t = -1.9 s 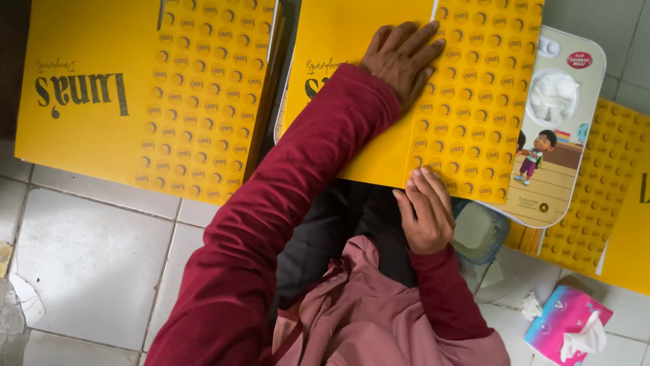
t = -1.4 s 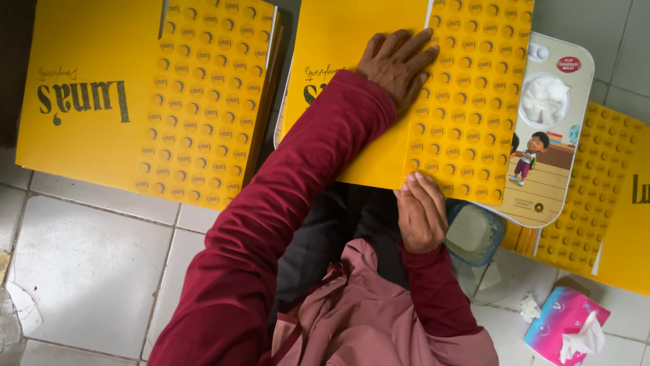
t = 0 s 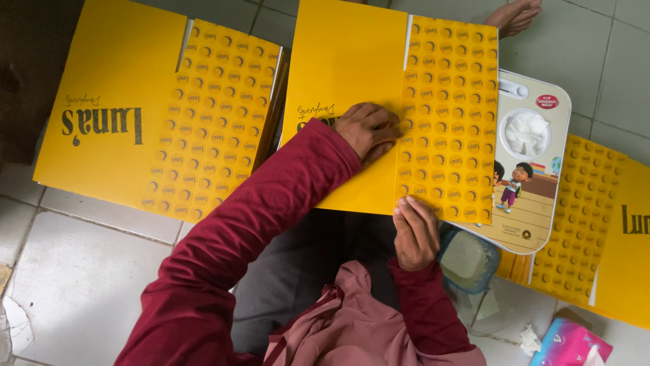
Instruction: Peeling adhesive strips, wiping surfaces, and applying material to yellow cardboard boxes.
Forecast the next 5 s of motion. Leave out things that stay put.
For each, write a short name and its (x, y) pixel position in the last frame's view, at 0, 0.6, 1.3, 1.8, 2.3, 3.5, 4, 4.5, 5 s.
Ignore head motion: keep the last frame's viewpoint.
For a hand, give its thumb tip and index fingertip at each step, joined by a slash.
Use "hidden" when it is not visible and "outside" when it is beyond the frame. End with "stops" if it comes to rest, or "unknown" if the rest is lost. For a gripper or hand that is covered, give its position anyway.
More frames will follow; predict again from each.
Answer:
crumpled white tissue: (526, 132) (526, 132) (526, 126) (405, 182) (405, 150) (406, 196) (401, 194) (413, 188) (413, 191)
left hand: (393, 139)/(398, 134) (389, 195)/(394, 185) (392, 206)/(399, 206) (393, 208)/(381, 216) (387, 211)/(378, 218) (376, 210)/(381, 208) (376, 207)/(379, 205) (385, 203)/(382, 205) (382, 199)/(381, 203)
right hand: (398, 210)/(392, 210) (397, 209)/(390, 205) (519, 140)/(531, 128) (407, 201)/(396, 192) (410, 171)/(402, 161) (414, 204)/(407, 208) (412, 209)/(411, 210) (418, 205)/(415, 206) (420, 202)/(416, 208)

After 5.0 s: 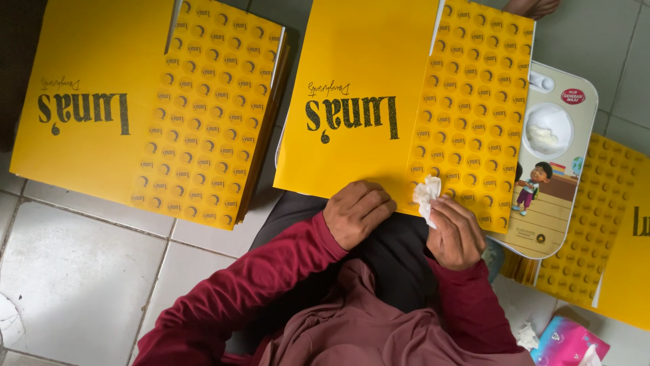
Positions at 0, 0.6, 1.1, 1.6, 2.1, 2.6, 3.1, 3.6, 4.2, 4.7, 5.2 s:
yellow Luna's cardboard box: (406, 107) (409, 104) (408, 104) (405, 102) (404, 102) (385, 124) (381, 122) (385, 117) stops
crumpled white tissue: (428, 196) (423, 194) (418, 152) (414, 149) (404, 188) (515, 140) (502, 66) (505, 65) (513, 58) stops
left hand: (394, 206)/(392, 208) (393, 213)/(394, 213) (398, 220)/(399, 217) (392, 212)/(394, 211) (379, 203)/(381, 198) (374, 246)/(371, 224) (406, 214)/(401, 167) (410, 213)/(398, 144) (409, 217)/(399, 147) (404, 220)/(386, 142) (384, 175)/(381, 141)
right hand: (433, 207)/(428, 212) (425, 210)/(420, 213) (417, 179)/(411, 167) (412, 180)/(403, 160) (403, 220)/(395, 199) (510, 129)/(520, 135) (499, 46)/(508, 44) (495, 34)/(510, 59) (498, 40)/(510, 56) stops

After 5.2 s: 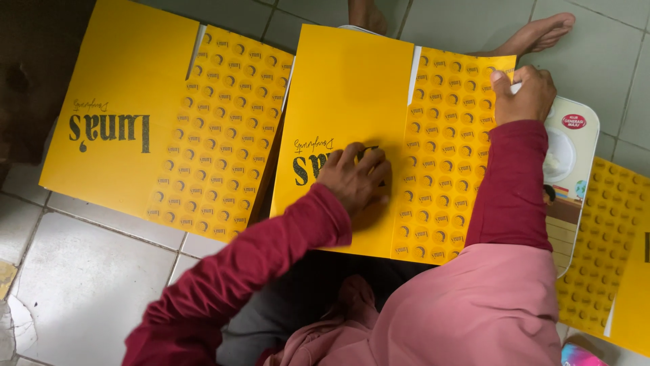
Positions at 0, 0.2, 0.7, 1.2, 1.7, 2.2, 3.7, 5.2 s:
yellow Luna's cardboard box: (391, 144) (391, 149) (399, 150) (394, 146) (393, 145) (395, 141) (387, 134) (389, 129)
crumpled white tissue: (515, 88) (516, 90) (532, 99) (409, 187) (408, 165) (412, 110) (413, 198) (408, 141)
left hand: (388, 197)/(385, 165) (393, 127)/(425, 115) (404, 107)/(431, 107) (401, 102)/(422, 106) (401, 96)/(428, 99) (412, 102)/(419, 103) (390, 79)/(402, 75) (393, 76)/(402, 72)
right hand: (497, 72)/(511, 83) (498, 74)/(513, 84) (537, 78)/(551, 84) (407, 207)/(396, 197) (410, 189)/(395, 174) (414, 125)/(398, 108) (407, 231)/(402, 209) (402, 169)/(397, 150)

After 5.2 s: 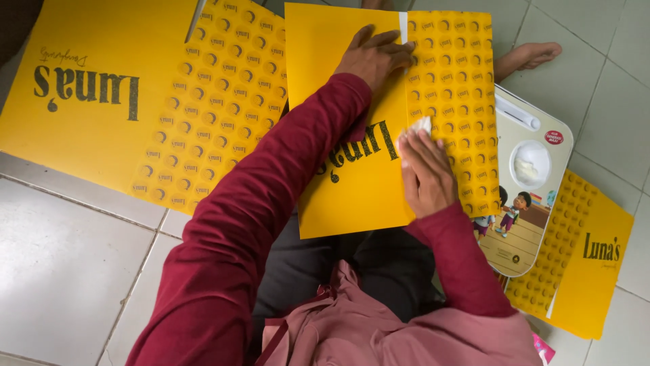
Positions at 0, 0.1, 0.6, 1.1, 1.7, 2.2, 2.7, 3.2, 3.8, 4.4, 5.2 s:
crumpled white tissue: (415, 133) (414, 106) (418, 183) (416, 122) (419, 194) (406, 97) (422, 189) (411, 102) (419, 215) (418, 65) (413, 124)
left hand: (402, 66)/(411, 62) (402, 66)/(412, 62) (401, 68)/(411, 58) (403, 69)/(411, 63) (403, 69)/(411, 61) (401, 69)/(408, 63) (379, 64)/(411, 50) (399, 69)/(407, 58) (371, 68)/(409, 61) (384, 65)/(407, 52) (395, 68)/(408, 63)
right hand: (407, 161)/(403, 141) (403, 136)/(400, 114) (404, 215)/(404, 190) (405, 152)/(402, 132) (405, 227)/(406, 203) (396, 126)/(391, 104) (406, 222)/(408, 195) (396, 131)/(392, 108) (400, 251)/(403, 222) (393, 98)/(395, 72) (398, 156)/(395, 131)

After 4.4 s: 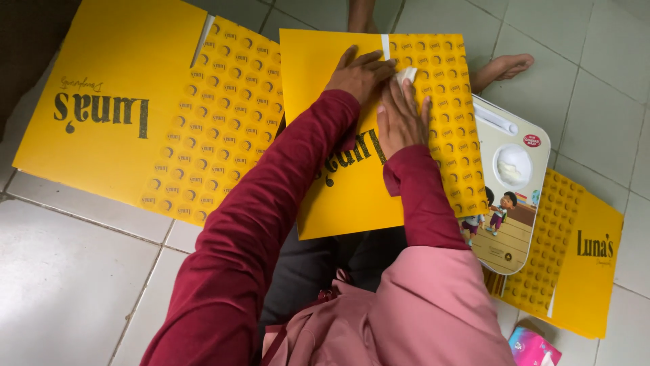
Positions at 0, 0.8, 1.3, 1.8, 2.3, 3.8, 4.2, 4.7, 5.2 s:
yellow Luna's cardboard box: (381, 130) (382, 132) (381, 134) (381, 133) (381, 139) (395, 131) (372, 136) (178, 49) (189, 96)
crumpled white tissue: (404, 78) (403, 130) (403, 144) (398, 117) (415, 207) (517, 162) stops
left hand: (375, 80)/(395, 68) (384, 83)/(396, 78) (372, 82)/(396, 78) (387, 85)/(396, 78) (355, 85)/(397, 74) (317, 53)/(319, 26) (299, 197)/(277, 170) outside (78, 103)/(59, 85)
right hand: (383, 108)/(384, 86) (391, 161)/(387, 137) (378, 180)/(387, 145) (384, 145)/(381, 123) (401, 241)/(400, 214) (547, 137)/(554, 121) (465, 116)/(485, 101) (288, 129)/(331, 90) (254, 155)/(262, 136)

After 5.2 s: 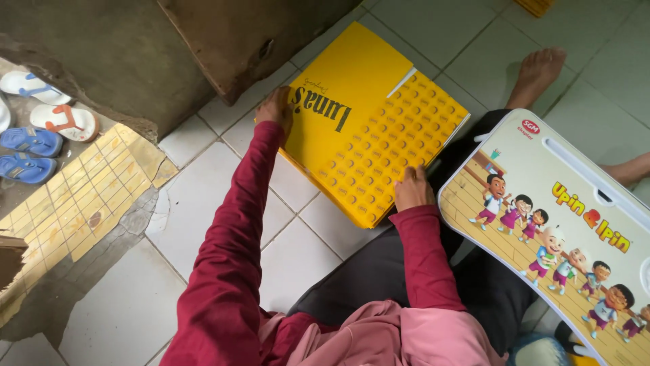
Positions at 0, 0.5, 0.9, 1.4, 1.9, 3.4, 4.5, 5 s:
yellow Luna's cardboard box: (371, 122) (362, 135) stops
yellow Luna's cardboard box: outside outside outside outside outside (547, 229) (588, 238) (582, 237)
left hand: (294, 104)/(290, 89) (445, 110)/(450, 103) outside outside/(600, 362) outside (486, 291)/(493, 298) (526, 278)/(516, 256) (517, 276)/(509, 258)
right hand: (398, 180)/(409, 168) (505, 323)/(513, 308) outside outside outside outside outside outside

